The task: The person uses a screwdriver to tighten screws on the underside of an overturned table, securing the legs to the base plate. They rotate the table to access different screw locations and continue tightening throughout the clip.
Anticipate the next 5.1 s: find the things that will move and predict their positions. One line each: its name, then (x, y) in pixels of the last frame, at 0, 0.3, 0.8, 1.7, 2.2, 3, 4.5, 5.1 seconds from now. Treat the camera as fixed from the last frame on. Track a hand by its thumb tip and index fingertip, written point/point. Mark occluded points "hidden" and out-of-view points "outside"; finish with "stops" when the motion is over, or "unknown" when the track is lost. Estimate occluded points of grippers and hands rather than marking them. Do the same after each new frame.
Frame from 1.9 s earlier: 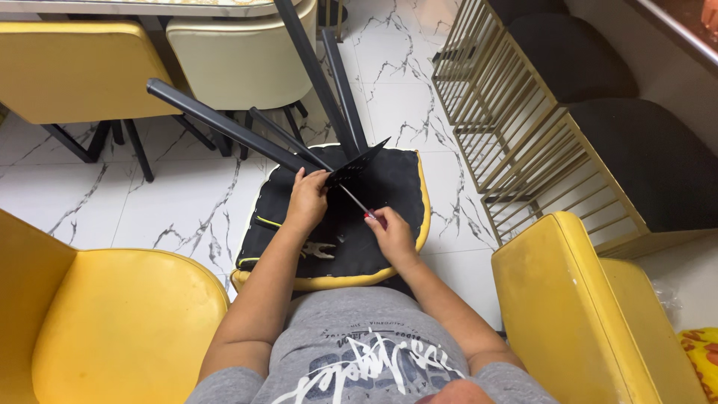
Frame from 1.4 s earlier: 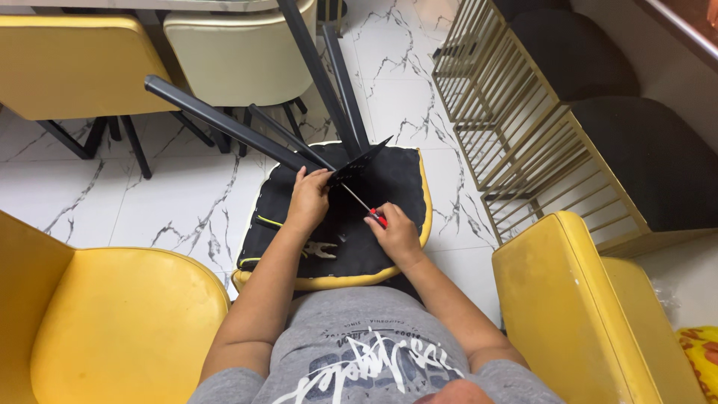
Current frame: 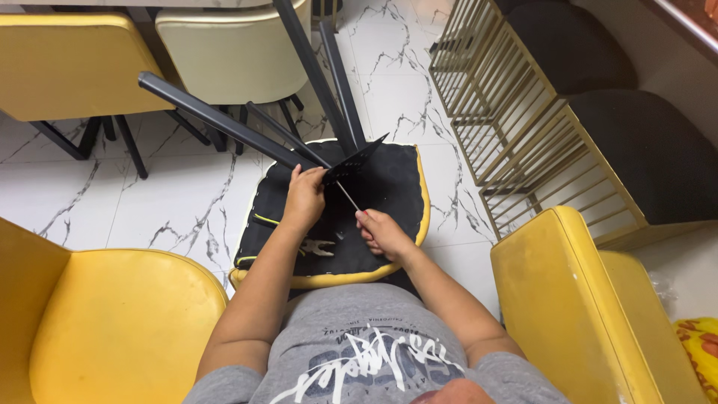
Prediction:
black four-leg metal base with plate: (340, 155) (340, 159) (341, 156) (338, 166) (339, 164) (343, 153) (353, 149) (357, 148)
left hand: (320, 183)/(331, 172) (322, 186)/(334, 173) (320, 185)/(332, 172) (318, 195)/(310, 182) (321, 192)/(323, 184) (318, 177)/(321, 178) (341, 153)/(335, 159) (348, 157)/(339, 164)
right hand: (358, 213)/(361, 228) (352, 229)/(367, 217) (348, 224)/(355, 227) (361, 229)/(360, 213) (357, 227)/(356, 212) (358, 223)/(353, 211) (362, 218)/(360, 205) (371, 220)/(368, 208)

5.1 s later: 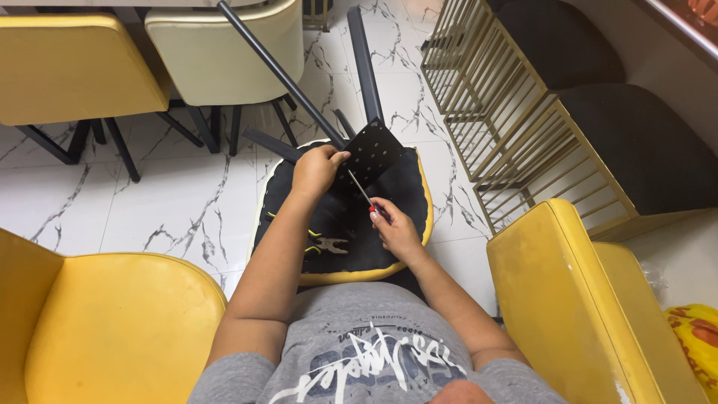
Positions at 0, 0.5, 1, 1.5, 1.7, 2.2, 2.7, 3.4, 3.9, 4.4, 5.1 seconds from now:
black four-leg metal base with plate: (356, 144) (356, 143) (356, 141) (355, 140) (354, 140) (365, 143) (370, 145) stops
red-handled screwdriver: (370, 203) (370, 195) (371, 193) (363, 179) (369, 182) (382, 184) (395, 183) (396, 198) (391, 203) (389, 203) (393, 191)
left hand: (348, 154)/(338, 161) (341, 151)/(339, 155) (339, 154)/(337, 158) (339, 152)/(338, 153) (338, 151)/(337, 155) (351, 154)/(350, 156) stops
right hand: (371, 216)/(368, 203) (377, 203)/(368, 200) (377, 201)/(367, 194) (374, 199)/(363, 179) (363, 194)/(357, 167) (386, 189)/(381, 187) (396, 194)/(392, 176) (402, 202)/(399, 214) (396, 219)/(394, 207) (392, 216)/(390, 206) (402, 197)/(399, 189)

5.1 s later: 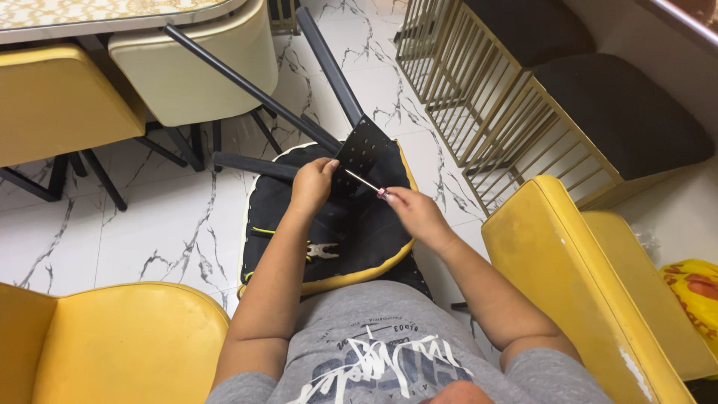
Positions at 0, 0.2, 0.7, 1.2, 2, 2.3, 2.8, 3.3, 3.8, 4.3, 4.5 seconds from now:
red-handled screwdriver: (377, 190) (378, 185) (381, 189) (377, 194) (376, 198) (379, 192) (376, 196) (372, 199) (373, 193) (375, 210) (374, 210)
left hand: (336, 160)/(335, 161) (335, 162)/(334, 164) (337, 160)/(335, 161) (336, 161)/(335, 162) (333, 162)/(332, 164) (334, 161)/(333, 162) (335, 162)/(335, 164) (331, 162)/(331, 164) (330, 161)/(331, 164) (330, 160)/(329, 174) (331, 160)/(331, 172)
right hand: (386, 195)/(382, 187) (389, 200)/(383, 187) (389, 202)/(391, 190) (382, 195)/(385, 203) (379, 201)/(379, 206) (382, 205)/(391, 195) (376, 206)/(385, 205) (368, 205)/(377, 207) (372, 199)/(380, 201) (381, 223)/(384, 218) (380, 221)/(381, 217)

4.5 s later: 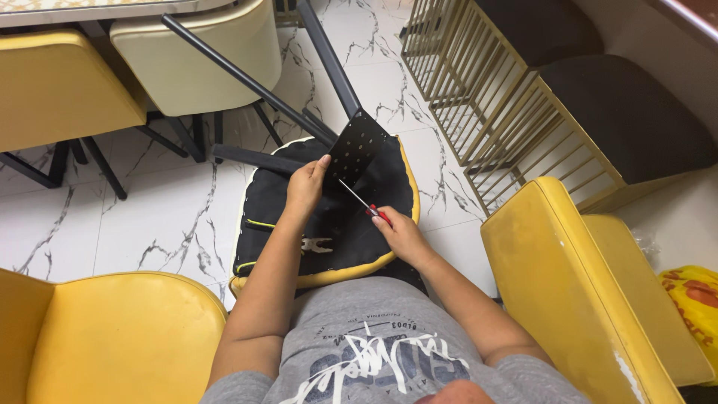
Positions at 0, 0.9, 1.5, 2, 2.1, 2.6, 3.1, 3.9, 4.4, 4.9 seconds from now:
right hand: (374, 219)/(376, 215) (374, 216)/(373, 215) (373, 218)/(374, 215) (374, 218)/(373, 217) (374, 219)/(374, 216) (372, 218)/(372, 215) (383, 197)/(376, 214) (365, 212)/(379, 206) (363, 198)/(361, 206) (361, 210)/(368, 208)

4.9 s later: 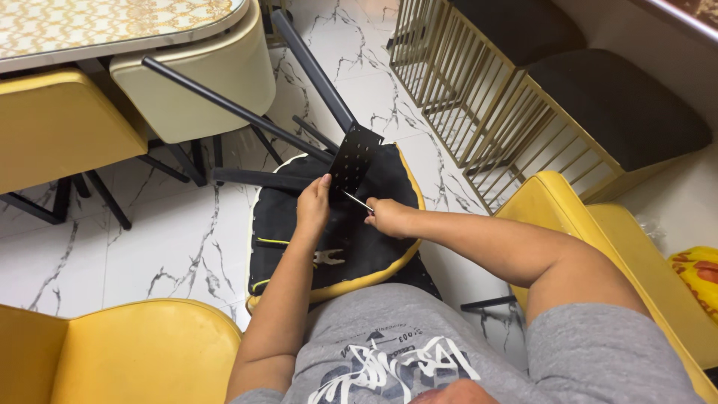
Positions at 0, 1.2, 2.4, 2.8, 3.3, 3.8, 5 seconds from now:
black four-leg metal base with plate: (346, 156) (336, 151) (334, 173) (336, 186) (341, 205) (334, 205) (333, 203)
red-handled screwdriver: (369, 209) (417, 101) (372, 136) (390, 161) (399, 207) (382, 227) (383, 221)
left hand: (326, 175)/(330, 187) (324, 173)/(326, 176) (269, 158)/(269, 156) (288, 166)/(277, 161) (298, 167)/(288, 151) (305, 161)/(292, 140) (301, 162)/(287, 142)
right hand: (366, 220)/(373, 217) (403, 99)/(400, 91) (357, 114)/(356, 94) (381, 134)/(383, 121) (391, 185)/(396, 172) (374, 212)/(380, 198) (376, 204)/(381, 190)

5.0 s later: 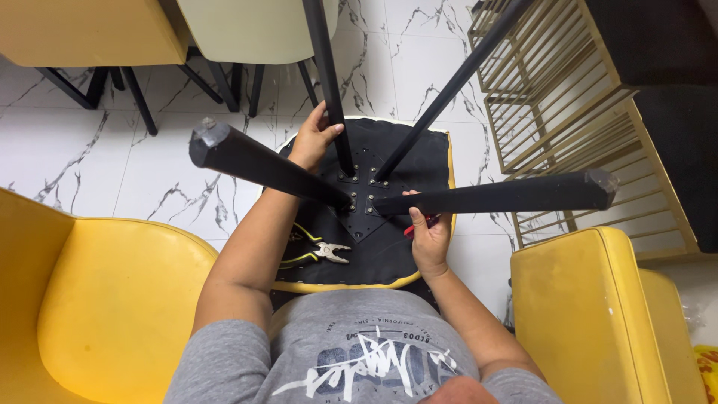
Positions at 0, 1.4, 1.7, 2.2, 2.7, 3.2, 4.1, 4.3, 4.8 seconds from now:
red-handled screwdriver: (413, 229) (413, 229) (430, 249) (411, 244) (412, 237) (413, 235) (413, 236) (468, 239) (469, 218)
left hand: (342, 127)/(333, 99) (342, 127)/(334, 99) (308, 135)/(306, 125) (276, 233)/(278, 227) (285, 233)/(282, 225) (285, 239)/(283, 228) (299, 208)/(298, 200) (285, 166)/(284, 159) (308, 165)/(307, 156)
right hand: (412, 208)/(422, 194) (412, 208)/(422, 195) (437, 216)/(446, 202) (418, 261)/(413, 241) (422, 253)/(425, 237) (426, 235)/(434, 223) (413, 234)/(414, 226) (474, 227)/(498, 225) (446, 204)/(465, 186)

